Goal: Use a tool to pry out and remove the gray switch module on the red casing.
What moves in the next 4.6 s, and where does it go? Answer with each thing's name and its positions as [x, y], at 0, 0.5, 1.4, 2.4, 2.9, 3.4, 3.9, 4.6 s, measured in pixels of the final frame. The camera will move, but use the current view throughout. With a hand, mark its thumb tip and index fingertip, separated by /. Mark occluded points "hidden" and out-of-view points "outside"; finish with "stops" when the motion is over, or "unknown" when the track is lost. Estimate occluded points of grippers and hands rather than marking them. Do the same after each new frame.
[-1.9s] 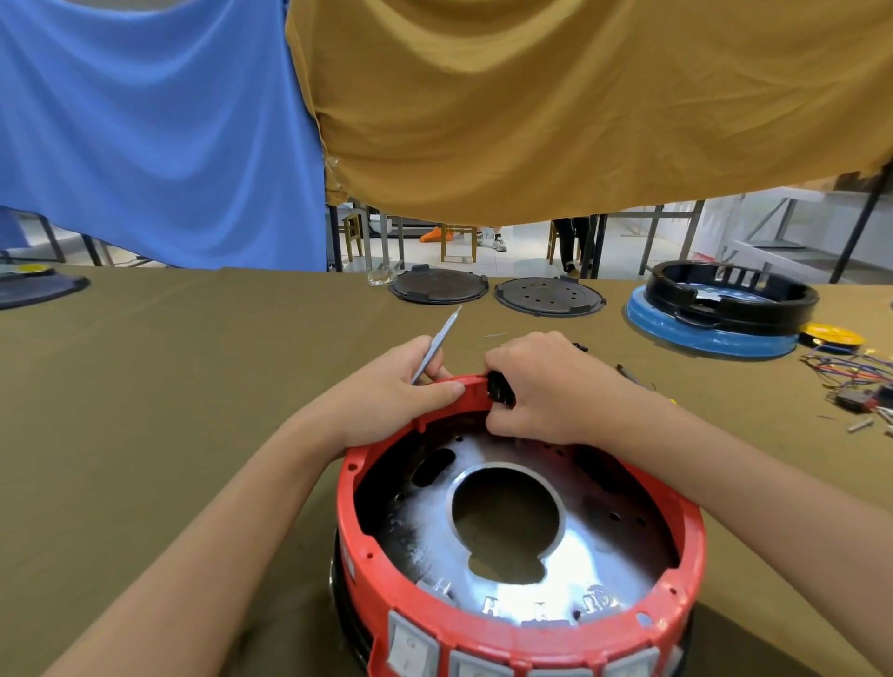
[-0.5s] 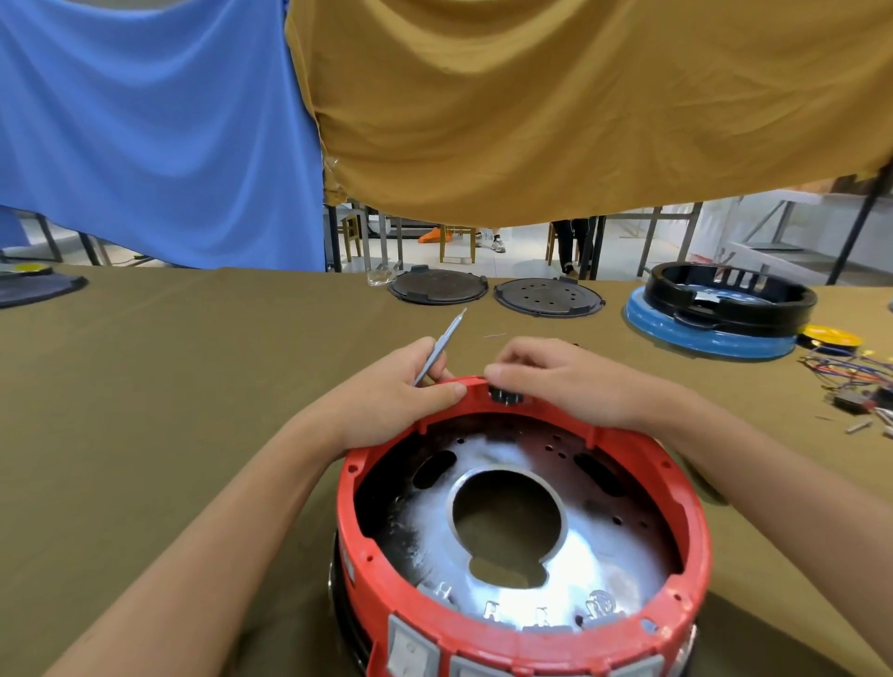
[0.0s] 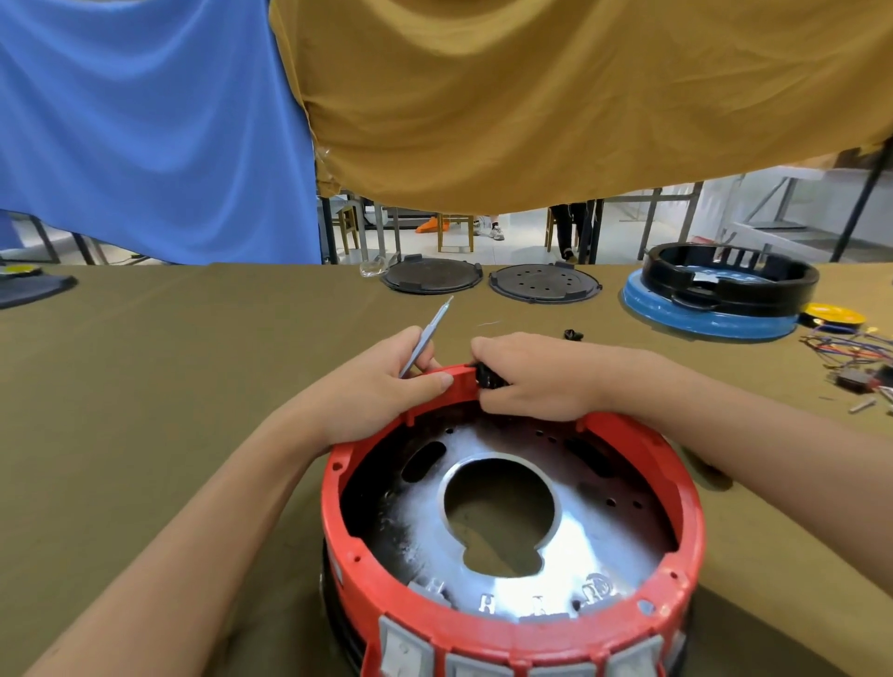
red round casing: [509, 528] [517, 527] [513, 530] [468, 516] [492, 514] [497, 512] [490, 540] [486, 504]
gray metal pry tool: [427, 336] [429, 338] [428, 338] [383, 315] [375, 321] [405, 333] [495, 324] [668, 488]
small black socket: [488, 375] [490, 375] [516, 317] [591, 388] hidden hidden hidden hidden
left hand: [451, 373]/[425, 371] [452, 374]/[426, 373] [451, 378]/[423, 375] [417, 379]/[385, 350] [413, 387]/[382, 354] [423, 365]/[395, 368] [484, 349]/[476, 397] [482, 540]/[469, 528]
right hand: [472, 396]/[492, 385] [456, 397]/[485, 382] [486, 317]/[499, 337] [571, 337]/[576, 351] [537, 376]/[507, 360] [529, 352]/[536, 357] [478, 339]/[470, 352] [600, 508]/[602, 488]

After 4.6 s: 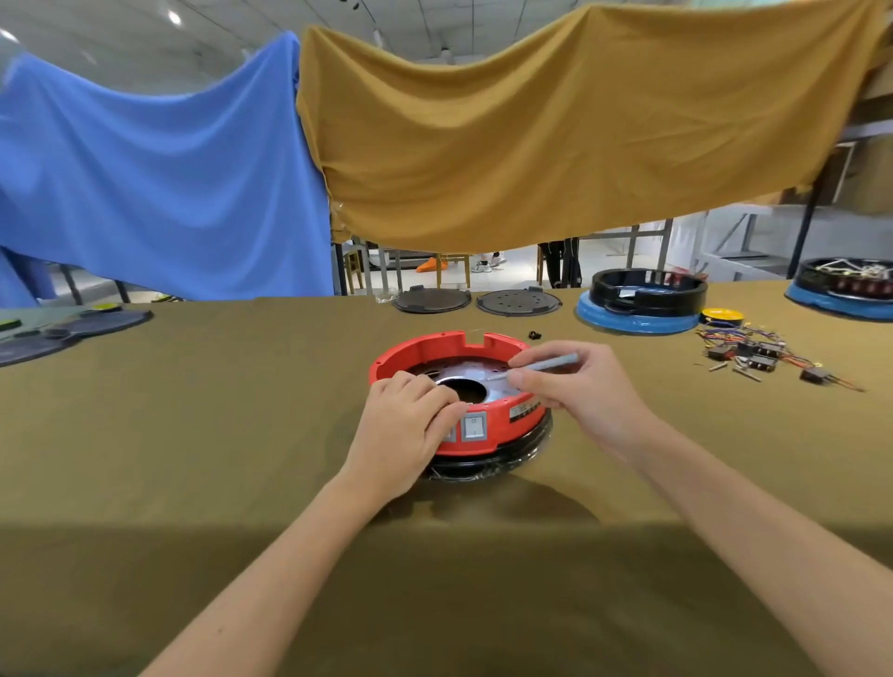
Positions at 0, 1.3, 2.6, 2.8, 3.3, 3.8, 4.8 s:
gray metal pry tool: [537, 366] [494, 356] [493, 366] [511, 368] [490, 370] [508, 369] [494, 362]
left hand: [458, 401]/[454, 412] [486, 421]/[470, 404] [484, 422]/[464, 410] stops
right hand: [509, 377]/[511, 370] [477, 350]/[479, 375] [483, 357]/[479, 384] [503, 358]/[492, 371] [478, 354]/[475, 382] [500, 357]/[488, 374] [483, 345]/[479, 373]

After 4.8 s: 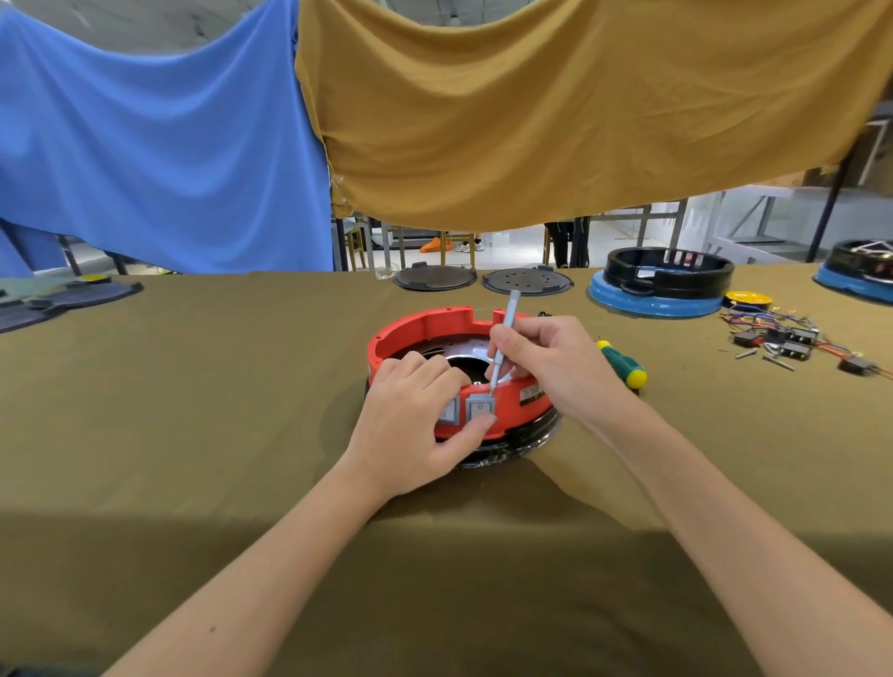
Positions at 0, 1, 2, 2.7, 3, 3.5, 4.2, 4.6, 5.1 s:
gray metal pry tool: [504, 342] [513, 342] [482, 344] [449, 346] [473, 347] [448, 349] [451, 350] [521, 324] [509, 347]
left hand: [490, 409]/[465, 394] [490, 411]/[467, 396] [489, 408]/[459, 384] [491, 410]/[467, 374] [490, 409]/[457, 387] [490, 409]/[467, 376] [491, 409]/[468, 375] [489, 409]/[457, 390] [483, 407]/[461, 386]
right hand: [491, 322]/[486, 354] [503, 329]/[492, 351] [467, 350]/[466, 353] [435, 350]/[448, 360] [453, 351]/[456, 363] [434, 351]/[450, 362] [435, 349]/[451, 363] [504, 329]/[502, 338] [492, 349]/[488, 357]

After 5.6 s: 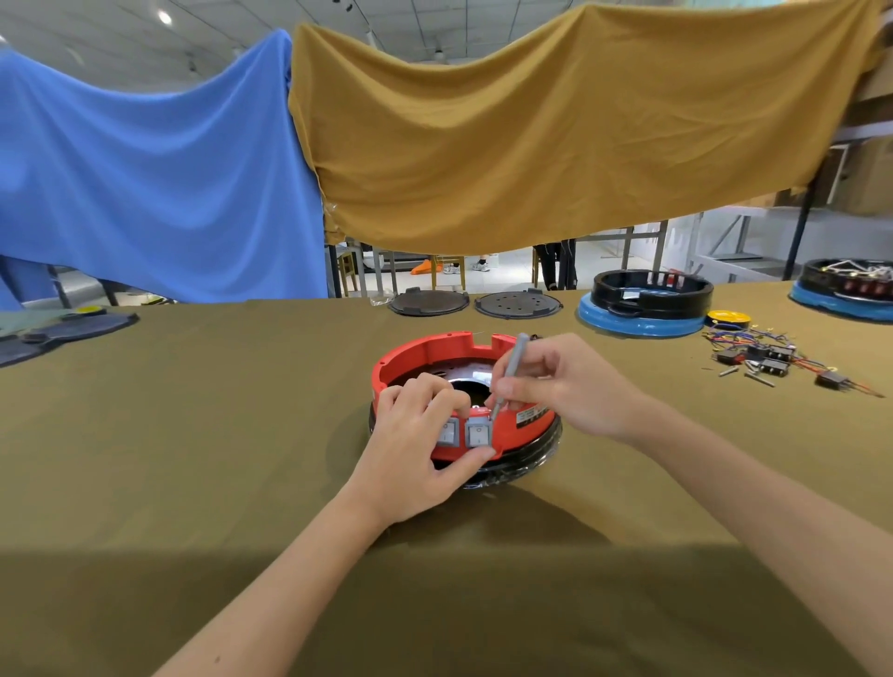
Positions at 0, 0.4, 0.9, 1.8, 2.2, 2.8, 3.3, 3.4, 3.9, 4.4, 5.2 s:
gray metal pry tool: [508, 377] [499, 374] [514, 361] [454, 372] [468, 386] [452, 386] [454, 390] [452, 389] [476, 365] [511, 383] [542, 342]
gray switch module: [479, 431] [479, 431] [479, 431] [479, 431] [479, 431] [479, 431] [479, 431] [479, 431] [479, 431] [479, 431] [466, 414]
left hand: [490, 448]/[465, 414] [490, 447]/[471, 414] [489, 448]/[465, 414] [494, 444]/[460, 397] [492, 444]/[458, 406] [492, 442]/[456, 403] [493, 443]/[456, 409] [493, 442]/[454, 408] [491, 446]/[454, 410] [491, 445]/[472, 404] [474, 418]/[465, 400]
right hand: [495, 385]/[490, 391] [486, 377]/[479, 386] [503, 362]/[494, 370] [438, 373]/[456, 384] [451, 398]/[457, 407] [436, 384]/[457, 398] [436, 392]/[462, 402] [435, 388]/[456, 399] [461, 365]/[472, 379] [494, 389]/[498, 398] [531, 336]/[519, 352]

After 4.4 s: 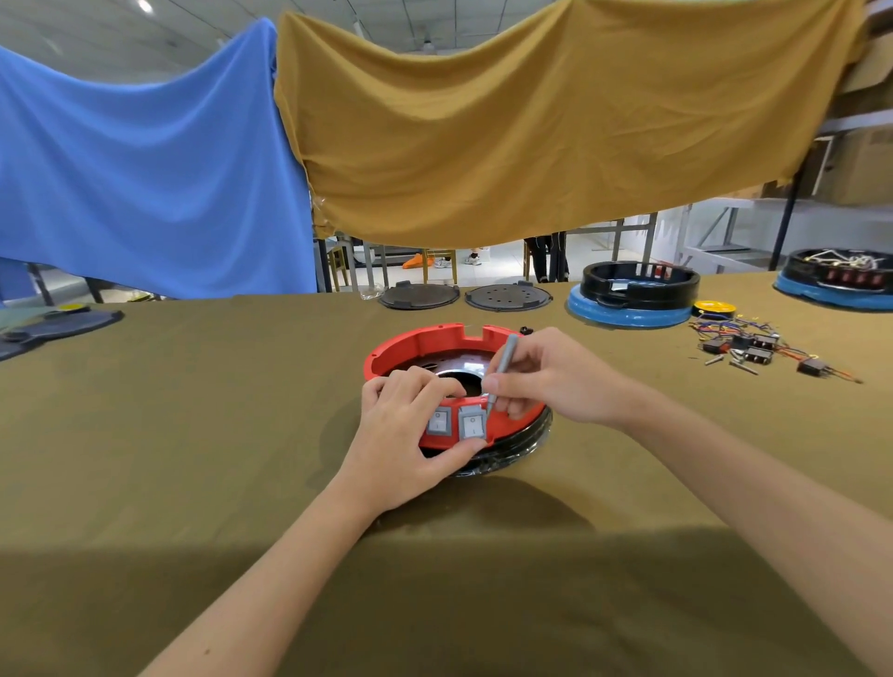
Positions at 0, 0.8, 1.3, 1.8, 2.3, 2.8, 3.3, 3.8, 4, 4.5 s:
red round casing: [458, 396] [459, 394] [458, 391] [419, 393] [408, 393] [421, 383] stops
gray metal pry tool: [500, 374] [529, 333] [462, 361] [583, 344] [552, 362] [511, 343] [494, 362] [489, 351] [456, 333] [441, 337]
gray switch module: [472, 423] [455, 405] [452, 383] [565, 361] [559, 382] hidden hidden hidden hidden [548, 390]
left hand: [480, 436]/[461, 395] [462, 409]/[454, 392] [467, 417]/[439, 380] [467, 415]/[435, 401] [452, 413]/[443, 389] [452, 401]/[442, 379] [449, 401]/[430, 383] stops
right hand: [483, 380]/[487, 389] [519, 327]/[507, 343] [433, 395]/[443, 359] [548, 359]/[566, 343] [538, 380]/[547, 347] [506, 334]/[500, 340] [485, 354]/[480, 359] [467, 350]/[465, 359] [435, 333]/[444, 347] [422, 333]/[441, 349]

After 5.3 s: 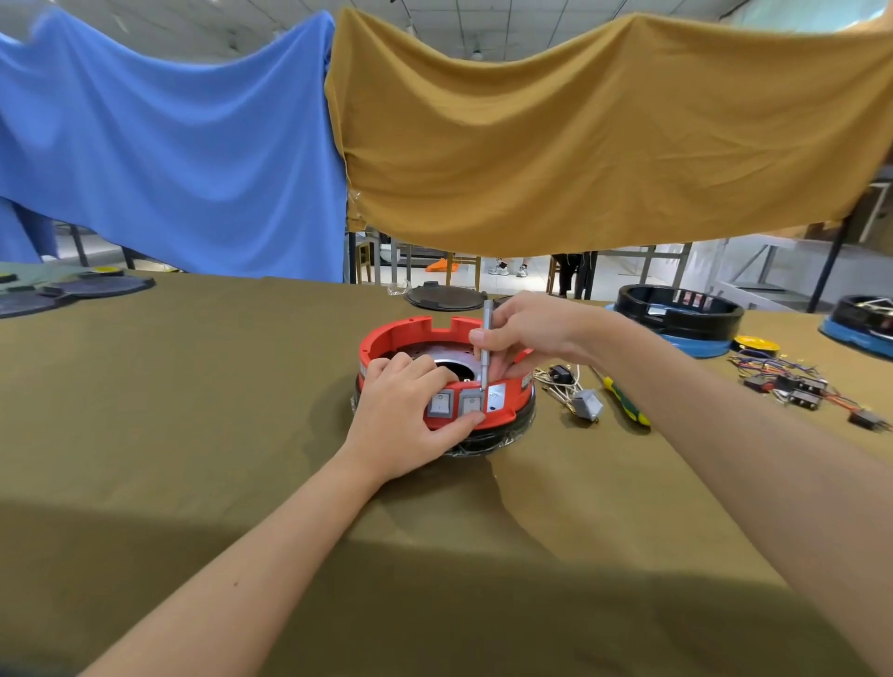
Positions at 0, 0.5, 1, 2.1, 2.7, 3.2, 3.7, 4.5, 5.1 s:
gray metal pry tool: [486, 343] [504, 352] [494, 352] [445, 350] [449, 352] [457, 348] [457, 355] [459, 337] [496, 345]
left hand: [481, 409]/[455, 385] [481, 408]/[455, 388] [481, 408]/[455, 386] [483, 408]/[462, 375] [484, 405]/[462, 376] [484, 407]/[455, 384] [484, 408]/[458, 377] [484, 410]/[454, 387] [456, 397]/[453, 388]
right hand: [467, 335]/[477, 355] [488, 353]/[482, 364] [480, 348]/[478, 363] [425, 345]/[446, 358] [427, 347]/[448, 361] [437, 349]/[454, 361] [437, 353]/[456, 365] [440, 334]/[457, 349] [484, 342]/[482, 353]

